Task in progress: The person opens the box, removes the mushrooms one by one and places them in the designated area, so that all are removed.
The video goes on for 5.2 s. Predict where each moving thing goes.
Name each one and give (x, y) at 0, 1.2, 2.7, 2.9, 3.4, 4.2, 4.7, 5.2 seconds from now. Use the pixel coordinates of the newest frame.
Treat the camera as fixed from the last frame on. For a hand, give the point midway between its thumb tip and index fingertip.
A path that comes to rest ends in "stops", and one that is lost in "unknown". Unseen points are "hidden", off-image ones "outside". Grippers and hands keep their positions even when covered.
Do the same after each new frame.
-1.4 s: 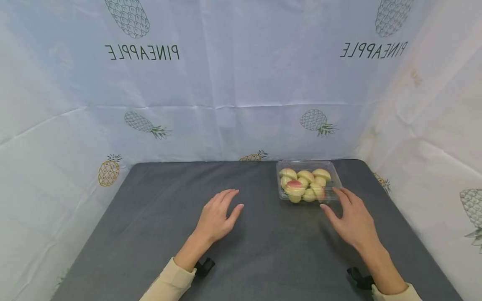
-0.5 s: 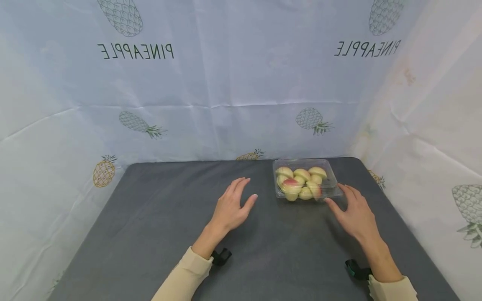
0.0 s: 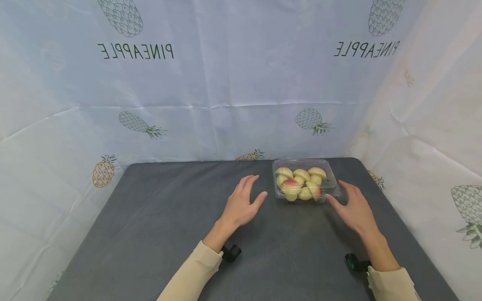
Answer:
clear plastic clamshell box: (304, 181) (304, 181) (303, 181) (301, 182) (296, 184) (286, 186) (279, 187) (272, 189)
yellow mushroom with red-tipped cap: (311, 191) (311, 191) (309, 192) (308, 193) (303, 194) (293, 197) (286, 199) (279, 201)
left hand: (263, 185) (278, 181) (284, 180) (282, 181) (277, 183) (266, 186) (259, 188) (252, 190)
right hand: (337, 190) (333, 184) (331, 184) (330, 185) (324, 186) (314, 189) (305, 190) (299, 193)

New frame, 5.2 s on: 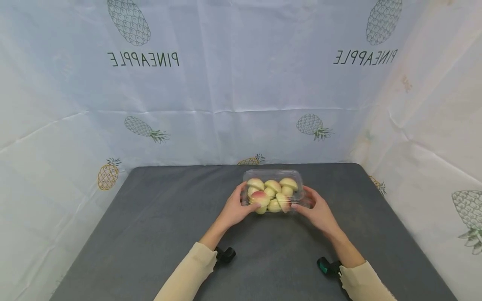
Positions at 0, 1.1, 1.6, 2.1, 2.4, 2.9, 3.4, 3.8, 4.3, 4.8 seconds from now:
clear plastic clamshell box: (273, 192) (261, 195) (257, 195) (256, 194) (255, 194) stops
yellow mushroom with red-tipped cap: (280, 204) (268, 207) (263, 206) (258, 205) stops
left hand: (253, 193) (239, 197) (235, 196) (233, 196) (232, 196) stops
right hand: (300, 196) (287, 199) (282, 198) stops

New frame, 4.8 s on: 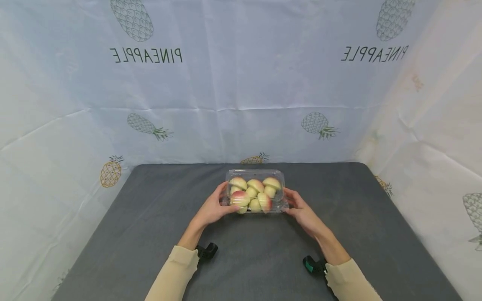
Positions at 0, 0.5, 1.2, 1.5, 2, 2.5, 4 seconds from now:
right hand: (285, 200) (283, 200) (282, 200) (281, 199) (281, 201) (282, 197) (285, 179)

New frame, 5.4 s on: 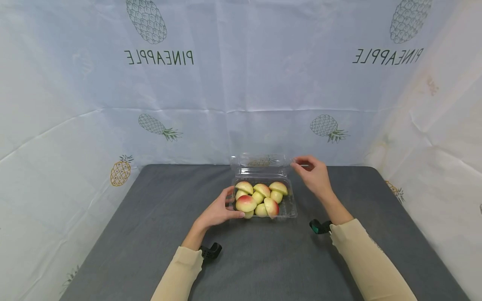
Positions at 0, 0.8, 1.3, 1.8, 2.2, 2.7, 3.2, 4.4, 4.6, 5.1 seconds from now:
right hand: (295, 163) (292, 161) (291, 163) (289, 171) (289, 175) (289, 176) (290, 179) (292, 185) (290, 187) (282, 197)

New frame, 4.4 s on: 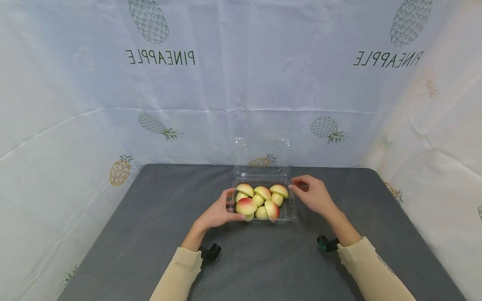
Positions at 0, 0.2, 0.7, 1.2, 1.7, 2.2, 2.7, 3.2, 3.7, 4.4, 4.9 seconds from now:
yellow mushroom with red-tipped cap: (269, 212) (269, 212) (269, 212) (269, 212) (267, 212) (266, 212) (267, 210) (271, 207) (275, 204) (286, 199) (296, 193)
right hand: (292, 186) (290, 188) (282, 198) (274, 204) (266, 208) (264, 208) (266, 206) (270, 203) (275, 200) (287, 194) (299, 188)

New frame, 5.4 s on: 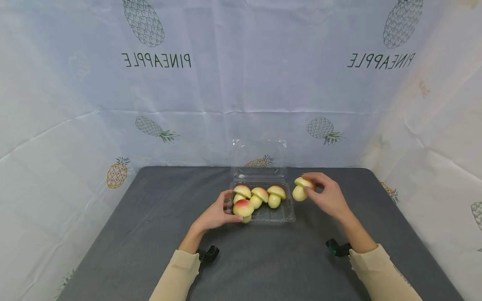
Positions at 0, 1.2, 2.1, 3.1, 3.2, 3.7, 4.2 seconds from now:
right hand: (305, 183) (304, 185) (300, 187) (294, 186) (293, 187) (285, 192) (274, 198)

